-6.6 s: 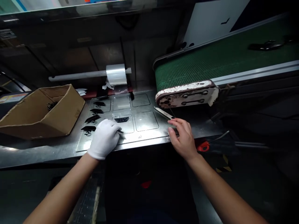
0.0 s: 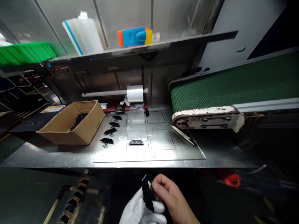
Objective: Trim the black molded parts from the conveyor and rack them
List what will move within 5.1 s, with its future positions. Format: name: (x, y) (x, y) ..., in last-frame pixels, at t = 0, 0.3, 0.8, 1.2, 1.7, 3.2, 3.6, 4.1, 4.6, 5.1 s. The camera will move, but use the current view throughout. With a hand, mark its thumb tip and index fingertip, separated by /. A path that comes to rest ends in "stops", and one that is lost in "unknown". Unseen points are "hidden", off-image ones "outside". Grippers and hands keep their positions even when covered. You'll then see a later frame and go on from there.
white utility knife: (183, 136) (183, 136) (183, 136) (183, 136) (183, 136) (183, 136) (183, 136) (170, 127) (163, 187) (144, 201)
black molded part: (148, 194) (148, 199) (149, 203) (148, 213) (151, 208) (106, 196) (118, 196) (132, 195) (136, 199) (137, 209)
right hand: (152, 179)/(155, 188) (154, 188)/(156, 194) (156, 195)/(157, 203) (156, 200)/(161, 215) (161, 202)/(161, 206) (125, 180)/(122, 179) (73, 130)/(73, 122) (176, 133)/(175, 130) (166, 190)/(158, 184) (149, 208)/(143, 204)

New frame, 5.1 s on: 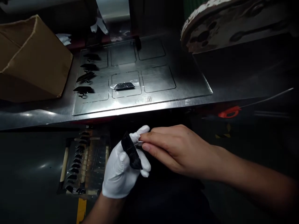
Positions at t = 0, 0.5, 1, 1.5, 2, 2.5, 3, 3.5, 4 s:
white utility knife: (140, 143) (142, 145) (143, 154) (148, 134) (143, 133) (200, 99) (142, 143) (142, 143) (156, 109)
black molded part: (131, 151) (134, 151) (133, 148) (134, 150) (139, 150) (140, 151) (121, 142) (121, 143) (120, 140)
left hand: (125, 151)/(136, 135) (128, 150)/(143, 138) (129, 145)/(140, 137) (130, 147)/(142, 139) (139, 148)/(146, 139) (136, 144)/(146, 144) (118, 143)/(122, 133) (121, 145)/(122, 135) (119, 143)/(120, 133)
right hand: (147, 149)/(140, 146) (148, 150)/(144, 147) (150, 158)/(141, 153) (158, 135)/(143, 128) (153, 134)/(146, 129) (156, 132)/(156, 134) (149, 145)/(152, 142) (153, 144)/(155, 145) (163, 114)/(156, 108)

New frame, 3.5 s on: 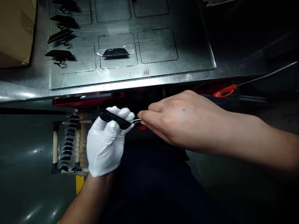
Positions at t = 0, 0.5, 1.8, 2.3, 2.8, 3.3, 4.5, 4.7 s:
white utility knife: (137, 121) (154, 81) (202, 51) (202, 51) (202, 51) (202, 51) (197, 45) (191, 50)
red air blow gun: (224, 91) (224, 91) (189, 137) (181, 122) (259, 100) (267, 73) hidden hidden
black molded part: (114, 118) (112, 118) (143, 117) (148, 118) (134, 114) (122, 111) (113, 50) (113, 50)
left hand: (114, 119)/(114, 109) (112, 117)/(113, 106) (145, 111)/(143, 111) (147, 116)/(144, 113) (137, 113)/(137, 110) (122, 111)/(120, 100) (86, 97)/(93, 91) (85, 82)/(96, 83)
right hand: (150, 120)/(152, 121) (164, 84)/(156, 79) (192, 141)/(194, 139) (180, 125)/(187, 124) (244, 102)/(236, 96) (161, 113)/(156, 106) (200, 44)/(199, 40) (199, 53)/(198, 46)

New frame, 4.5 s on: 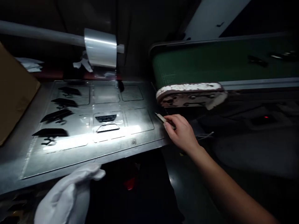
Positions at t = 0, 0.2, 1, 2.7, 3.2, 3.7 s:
white utility knife: (163, 119) (160, 118) (104, 120) hidden hidden hidden
black molded part: (108, 128) (108, 128) (108, 128) outside hidden hidden
left hand: (72, 185)/(83, 173) (80, 177)/(89, 168) (96, 123)/(95, 121) outside unknown
right hand: (165, 122)/(164, 118) (165, 123)/(163, 117) (111, 119)/(109, 118) (91, 215)/(97, 202) (101, 209)/(105, 197) (118, 182)/(119, 176)

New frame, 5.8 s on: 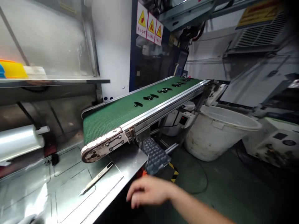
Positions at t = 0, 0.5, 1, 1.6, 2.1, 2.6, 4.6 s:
black molded part: (138, 104) (114, 146) outside outside outside outside hidden
right hand: (131, 201)/(125, 201) (129, 106)/(132, 106) outside outside outside outside (147, 93)/(152, 92)

